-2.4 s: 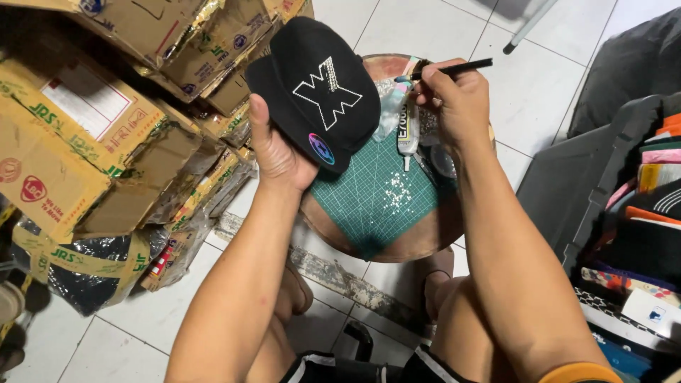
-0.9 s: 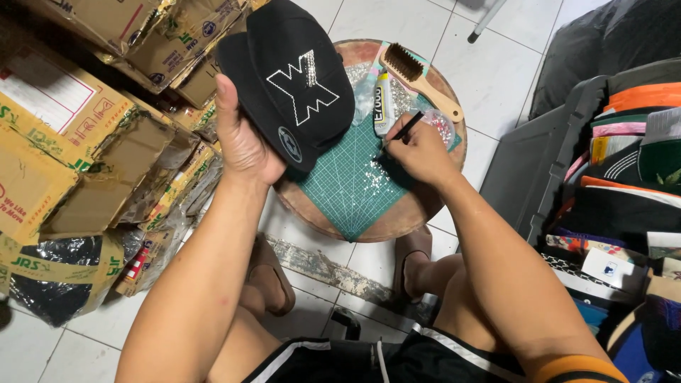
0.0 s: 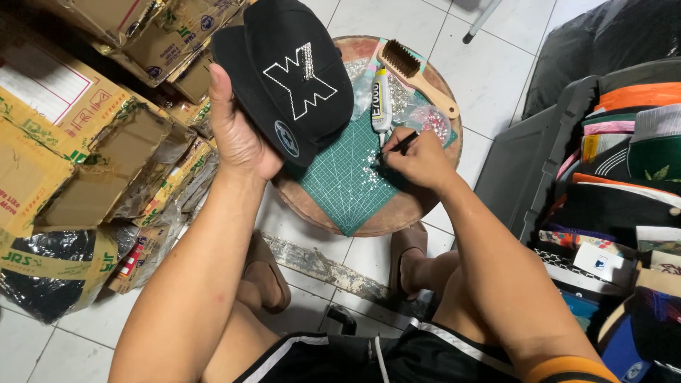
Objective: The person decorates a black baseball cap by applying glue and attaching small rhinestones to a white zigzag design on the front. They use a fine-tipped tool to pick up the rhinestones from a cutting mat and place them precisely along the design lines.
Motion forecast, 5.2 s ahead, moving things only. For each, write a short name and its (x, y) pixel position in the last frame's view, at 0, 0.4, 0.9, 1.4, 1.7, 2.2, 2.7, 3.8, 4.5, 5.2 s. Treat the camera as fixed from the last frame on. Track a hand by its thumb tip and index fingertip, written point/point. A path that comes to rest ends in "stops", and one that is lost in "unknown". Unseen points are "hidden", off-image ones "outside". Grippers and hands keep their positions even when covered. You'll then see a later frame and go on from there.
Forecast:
left hand: (213, 74)/(271, 48) (219, 75)/(278, 51) (221, 76)/(280, 52) (219, 78)/(277, 54) (219, 77)/(278, 53) (220, 78)/(276, 54) (220, 78)/(277, 56) (223, 79)/(278, 58) stops

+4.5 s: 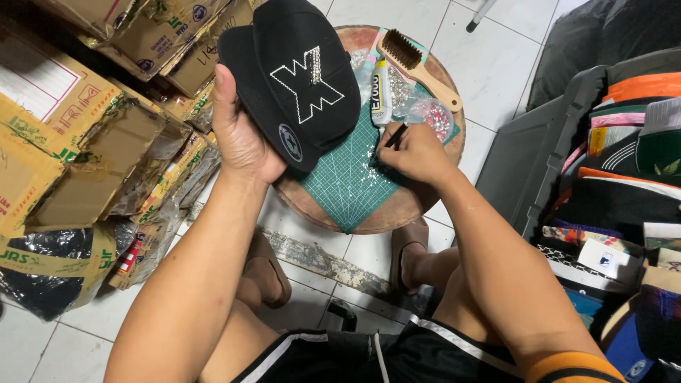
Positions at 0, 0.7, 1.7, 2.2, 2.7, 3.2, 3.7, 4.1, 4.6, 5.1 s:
black baseball cap: (291, 82) (291, 83) (293, 85) (294, 85) (294, 86) (298, 86) (324, 111) (331, 106) (328, 98) (328, 95)
black rhinestone picker pen: (392, 139) (394, 137) (394, 141) (393, 142) (392, 140) (426, 112) (440, 82) (433, 74) (420, 82) (416, 84)
left hand: (218, 73)/(278, 48) (218, 73)/(274, 51) (222, 75)/(280, 52) (223, 74)/(281, 53) (223, 76)/(280, 55) (227, 74)/(274, 58) (272, 89)/(295, 64) (303, 118)/(310, 80) (312, 125)/(308, 74) (323, 130)/(310, 70)
right hand: (384, 155)/(382, 153) (386, 152)/(384, 151) (385, 153)/(383, 153) (384, 153)/(384, 153) (382, 153)/(382, 153) (410, 115)/(412, 118) (434, 83)/(427, 82) (419, 71)/(417, 74) (395, 83)/(397, 84) (391, 86)/(394, 86)

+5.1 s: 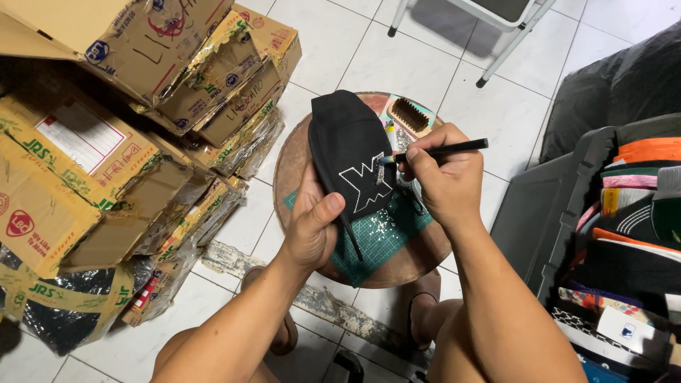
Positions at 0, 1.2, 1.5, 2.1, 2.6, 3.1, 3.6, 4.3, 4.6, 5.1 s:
black baseball cap: (352, 163) (352, 160) (351, 161) (353, 155) (352, 157) (351, 157) (353, 157) (312, 132) (310, 132) (308, 138)
black rhinestone picker pen: (434, 151) (438, 158) (436, 159) (454, 157) (443, 167) (442, 166) (440, 168) (457, 176) (440, 195) (423, 205)
left hand: (347, 197)/(336, 138) (341, 206)/(334, 137) (342, 207)/(334, 140) (335, 212)/(333, 142) (333, 216)/(335, 142) (336, 216)/(336, 141) (338, 215)/(338, 139) (294, 172)/(298, 126) (287, 161)/(301, 128) (285, 159)/(303, 129)
right hand: (411, 152)/(413, 151) (411, 156)/(413, 155) (410, 157)/(411, 157) (429, 153)/(432, 154) (415, 161)/(421, 161) (414, 161)/(418, 159) (410, 163)/(414, 160) (437, 179)/(438, 175) (418, 203)/(418, 198) (410, 214)/(409, 209)

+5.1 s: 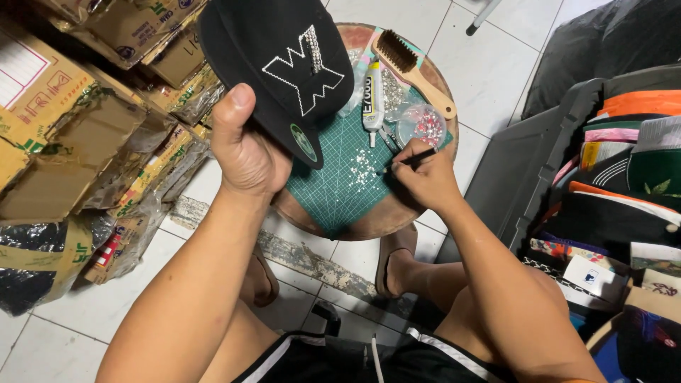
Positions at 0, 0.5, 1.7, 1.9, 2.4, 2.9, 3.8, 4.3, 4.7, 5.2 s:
black baseball cap: (278, 66) (278, 69) (279, 78) (279, 79) (281, 78) (285, 78) (291, 75) (332, 103) (339, 107) (336, 113)
black rhinestone picker pen: (411, 160) (410, 158) (396, 154) (399, 152) (401, 152) (399, 153) (434, 132) (459, 104) (446, 102) (434, 109)
left hand: (249, 92)/(271, 54) (249, 96)/(274, 59) (254, 105)/(275, 64) (253, 104)/(273, 64) (256, 105)/(277, 64) (258, 104)/(283, 59) (276, 105)/(274, 51) (326, 118)/(321, 80) (332, 126)/(328, 90) (322, 122)/(327, 86)
right hand: (396, 169)/(395, 165) (393, 165)/(391, 159) (380, 160)/(380, 156) (381, 159)/(381, 156) (383, 158)/(383, 155) (385, 160)/(384, 160) (426, 131)/(427, 133) (458, 101)/(454, 103) (432, 98)/(434, 102) (407, 108)/(415, 108)

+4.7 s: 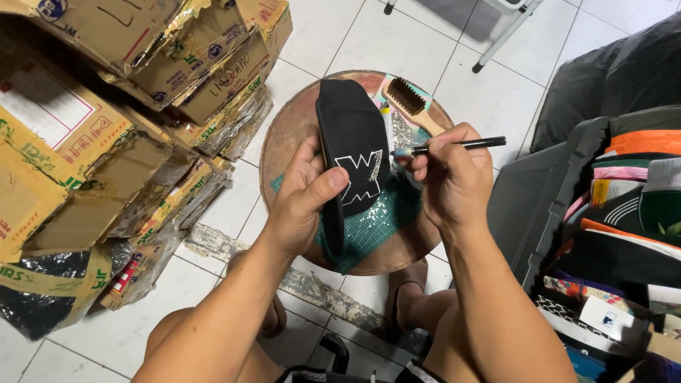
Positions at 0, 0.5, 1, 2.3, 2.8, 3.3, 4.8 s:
black baseball cap: (351, 152) (349, 157) (349, 156) (349, 154) (355, 138) stops
black rhinestone picker pen: (450, 147) (439, 153) (433, 158) (437, 157) (453, 169) stops
left hand: (345, 170)/(342, 135) (336, 166)/(341, 132) (340, 169)/(341, 132) (340, 179)/(342, 129) (333, 200)/(339, 118) (340, 201)/(344, 118) (338, 197)/(346, 123)
right hand: (436, 143)/(439, 147) (414, 151)/(421, 151) (406, 156)/(412, 155) (413, 155)/(418, 155) (426, 162)/(434, 161) (415, 164)/(423, 165) (421, 162)/(429, 162)

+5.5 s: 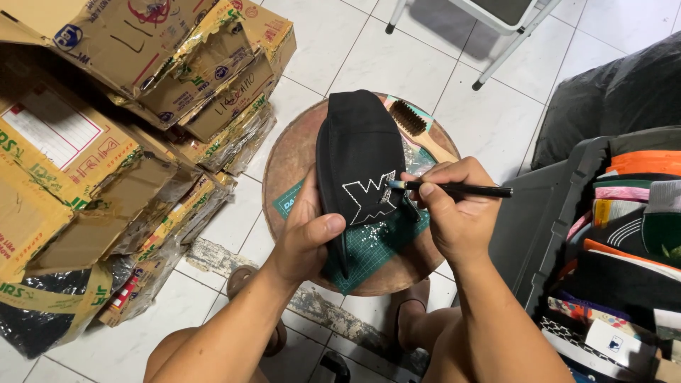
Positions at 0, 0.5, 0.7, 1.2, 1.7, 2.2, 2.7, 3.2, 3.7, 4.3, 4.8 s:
black baseball cap: (360, 165) (362, 165) (362, 166) (362, 166) (346, 152) (346, 151) (328, 141) (277, 112) (285, 126) (265, 148) (298, 132)
black rhinestone picker pen: (450, 188) (453, 186) (451, 188) (456, 181) (438, 195) (423, 197) (485, 168) (345, 182) (309, 215) stops
small metal thread snips: hidden hidden hidden hidden (402, 204) (402, 204) (402, 204) (402, 204) (402, 206) (432, 195) (381, 152)
left hand: (340, 221)/(346, 147) (345, 219)/(350, 146) (345, 219)/(350, 146) (342, 216)/(348, 145) (351, 220)/(334, 135) (354, 224)/(334, 143) (340, 212)/(318, 129) (289, 173)/(265, 113) (282, 167)/(270, 124) (221, 168)/(242, 140) (280, 170)/(276, 118)
right hand: (421, 184)/(429, 184) (426, 182)/(434, 182) (420, 184)/(428, 184) (431, 179)/(439, 178) (414, 187)/(422, 181) (405, 188)/(410, 182) (479, 153)/(474, 155) (330, 209)/(354, 167) (413, 206)/(413, 201) (439, 196)/(450, 195) (397, 150)/(395, 131)

